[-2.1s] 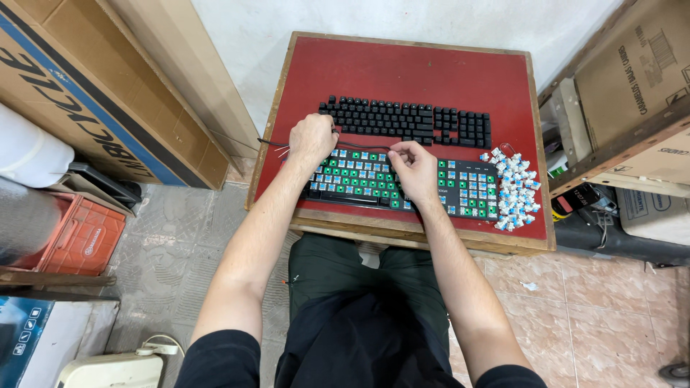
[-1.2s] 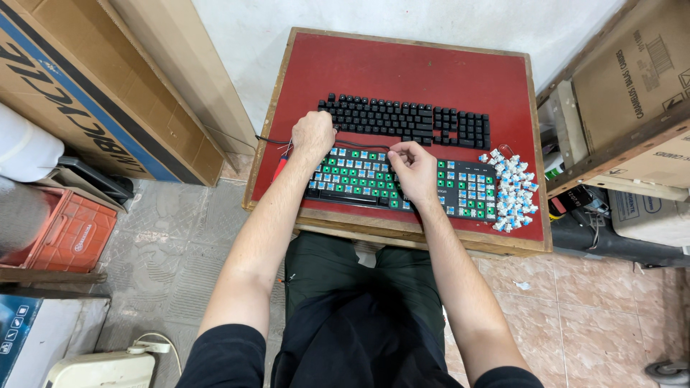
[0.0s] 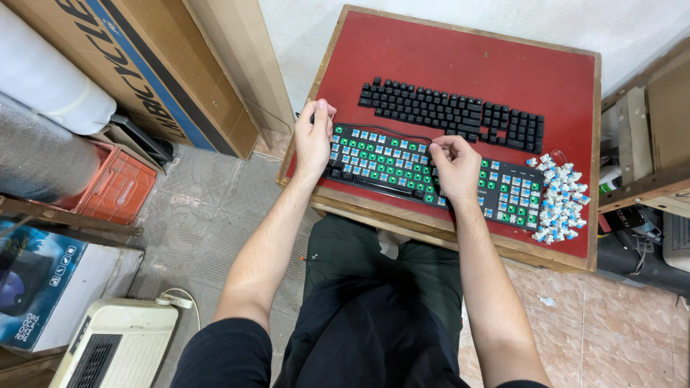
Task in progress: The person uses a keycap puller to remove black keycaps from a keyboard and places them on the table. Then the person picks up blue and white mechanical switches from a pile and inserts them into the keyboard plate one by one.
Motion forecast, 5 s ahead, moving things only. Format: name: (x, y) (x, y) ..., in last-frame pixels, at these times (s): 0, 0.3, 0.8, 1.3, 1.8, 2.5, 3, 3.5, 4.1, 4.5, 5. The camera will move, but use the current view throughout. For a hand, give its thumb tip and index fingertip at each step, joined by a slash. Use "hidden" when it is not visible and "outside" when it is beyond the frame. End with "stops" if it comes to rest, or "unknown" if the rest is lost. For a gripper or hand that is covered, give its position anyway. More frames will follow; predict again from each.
black-handled wire keycap puller: hidden hidden hidden (355, 124) (402, 124) (413, 134) (328, 112) (332, 115) (342, 115) (424, 137) (436, 173)
wide black keycap: hidden hidden hidden hidden (424, 149) (434, 143) (364, 108) stops
left hand: (319, 102)/(335, 112) (329, 116)/(343, 126) (332, 118)/(346, 129) (333, 80)/(352, 92) (383, 84)/(397, 97) (420, 150)/(428, 134) (354, 111)/(356, 105) (357, 114)/(353, 105) (374, 92)/(368, 96) (438, 104)/(465, 104) (434, 145)/(438, 142)
right hand: (435, 147)/(435, 142) (435, 146)/(434, 142) (434, 147)/(434, 142) (423, 152)/(424, 144) (415, 157)/(419, 144) (427, 147)/(435, 131) (428, 147)/(433, 138) (429, 147)/(432, 140) (429, 147)/(430, 140) (416, 148)/(419, 132) (428, 176)/(435, 179)

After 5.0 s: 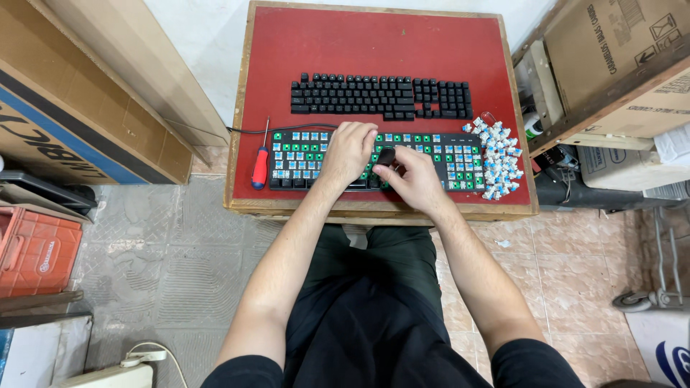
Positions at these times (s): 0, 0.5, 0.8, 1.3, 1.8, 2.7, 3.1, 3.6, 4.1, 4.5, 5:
black-handled wire keycap puller: (384, 162) (386, 168) (414, 132) (425, 134) (390, 140) (397, 145) (424, 132) (445, 114) (438, 97) stops
small black keycap: (374, 182) (374, 184) (370, 149) (376, 135) (376, 145) (379, 149) (377, 134) (374, 117) (379, 119) stops
blue and white mechanical switch: hidden hidden hidden hidden hidden hidden (409, 132) (416, 118) (422, 106) stops
left hand: (375, 133)/(378, 129) (375, 134)/(378, 131) (379, 154)/(384, 130) (380, 143)/(376, 130) (382, 148)/(384, 137) (381, 152)/(386, 137) (377, 141)/(385, 130) (376, 125)/(378, 118) (374, 123)/(376, 120) stops
right hand: (377, 166)/(384, 167) (377, 166)/(387, 172) (408, 123)/(412, 135) (426, 125)/(427, 135) (377, 148)/(384, 140) (383, 148)/(384, 145) (406, 132)/(414, 127) (435, 108)/(432, 110) (431, 93)/(426, 100) stops

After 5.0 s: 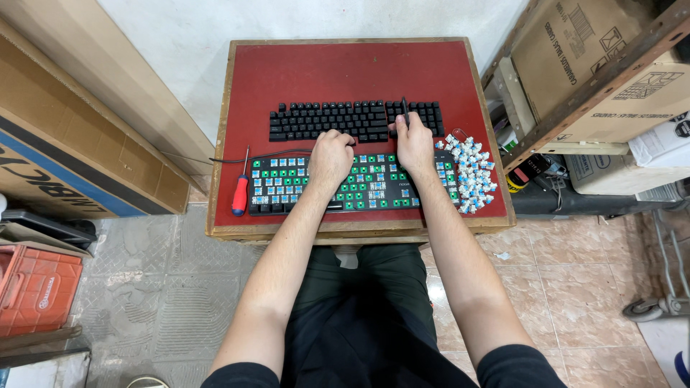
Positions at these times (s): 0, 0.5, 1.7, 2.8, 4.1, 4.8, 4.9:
black-handled wire keycap puller: (406, 116) (405, 118) (481, 144) (244, 160) (229, 182) (309, 153) (310, 150)
small black keycap: (254, 208) (254, 208) (254, 208) hidden hidden (343, 168) (350, 161)
blue and white mechanical switch: (392, 127) (392, 135) (462, 152) hidden hidden hidden hidden
left hand: (346, 147)/(352, 144) (346, 147)/(354, 143) (350, 147)/(354, 144) (245, 159)/(254, 145) (223, 174)/(238, 152) (282, 137)/(305, 125) (281, 135)/(304, 125)
right hand: (398, 115)/(395, 124) (399, 116)/(396, 129) (463, 153)/(471, 152) (314, 172)/(313, 163) (349, 159)/(350, 167) (343, 172)/(344, 164) (351, 165)/(346, 161)

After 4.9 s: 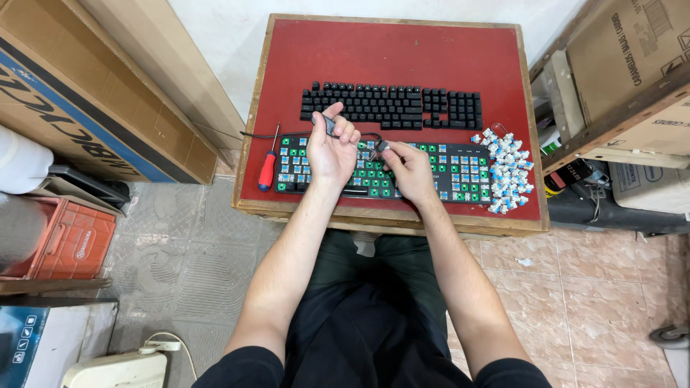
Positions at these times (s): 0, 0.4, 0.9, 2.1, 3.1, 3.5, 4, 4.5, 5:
black-handled wire keycap puller: (342, 130) (366, 142) (367, 144) (279, 125) (364, 154) (367, 154) (366, 154) (287, 136) (268, 160)
small black keycap: (382, 145) (384, 145) (380, 145) hidden (304, 122) stops
blue and white mechanical switch: (384, 150) (386, 151) (384, 151) (391, 148) (456, 143) (505, 150) hidden hidden hidden
left hand: (314, 112)/(339, 104) (380, 149)/(382, 138) (377, 150)/(377, 143) (301, 129)/(298, 120) (367, 155)/(364, 149) (368, 156)/(365, 150) (369, 160)/(365, 149) (297, 123)/(307, 133) (268, 143)/(284, 158)
right hand: (382, 149)/(377, 145) (383, 151)/(383, 144) (379, 153)/(381, 149) (386, 151)/(389, 150) (455, 146)/(454, 133) (510, 159)/(508, 143) (408, 138)/(402, 138) (398, 141)/(396, 145) (394, 142)/(393, 146)

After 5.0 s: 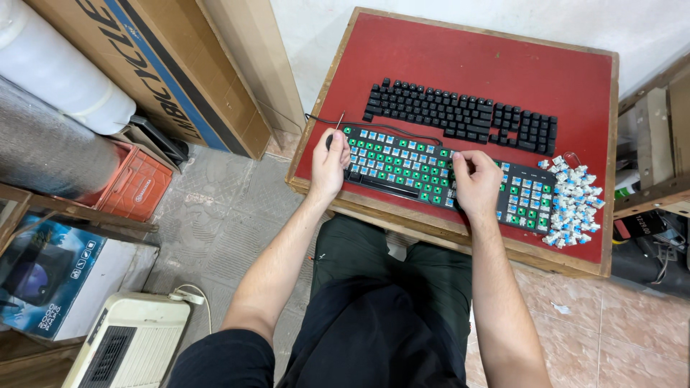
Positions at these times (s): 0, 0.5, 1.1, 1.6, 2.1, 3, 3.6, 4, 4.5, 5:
black-handled wire keycap puller: (332, 145) (341, 136) (419, 138) (435, 148) (423, 131) (356, 121) stops
small black keycap: (355, 164) (359, 157) (440, 160) (451, 153) hidden hidden hidden hidden hidden hidden
left hand: (336, 130)/(346, 147) (342, 113)/(355, 132) (402, 101)/(414, 121) (453, 162)/(452, 148) (439, 146)/(432, 149) (374, 123)/(375, 117) (369, 120)/(371, 114) (379, 125)/(382, 119) (368, 119)/(374, 116) (371, 121)/(379, 120)
right hand: (458, 153)/(455, 157) (457, 153)/(455, 157) (438, 166)/(443, 156) (449, 159)/(458, 151) stops

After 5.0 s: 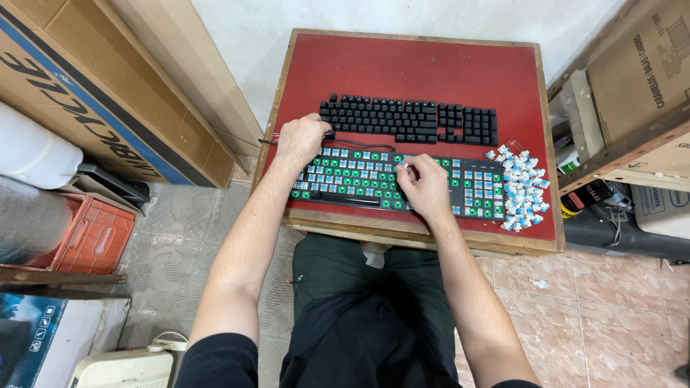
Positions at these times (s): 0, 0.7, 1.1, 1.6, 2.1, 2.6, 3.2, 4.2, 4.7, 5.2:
black-handled wire keycap puller: (306, 137) (305, 137) (356, 153) (363, 156) (366, 155) (365, 155) (296, 140) (297, 166) (338, 145) (361, 142)
small black keycap: (315, 195) (315, 195) (315, 195) (315, 195) (315, 195) (315, 195) (315, 195) (315, 195) (315, 195) (389, 161)
blue and white mechanical switch: (404, 165) (404, 164) (405, 164) (431, 162) (520, 176) hidden hidden hidden hidden hidden
left hand: (321, 137)/(329, 135) (313, 137)/(327, 134) (358, 157)/(359, 145) (369, 158)/(367, 149) (368, 157)/(368, 148) (366, 161)/(367, 148) (303, 127)/(317, 130) (300, 152)/(316, 156) (322, 116)/(336, 123) (341, 114)/(354, 123)
right hand: (400, 166)/(401, 166) (400, 166)/(401, 166) (402, 165)/(402, 164) (429, 166)/(429, 155) (517, 180)/(519, 161) (383, 170)/(385, 152) (380, 174)/(381, 150) (380, 174)/(380, 150) (372, 183)/(379, 151) (385, 167)/(388, 157)

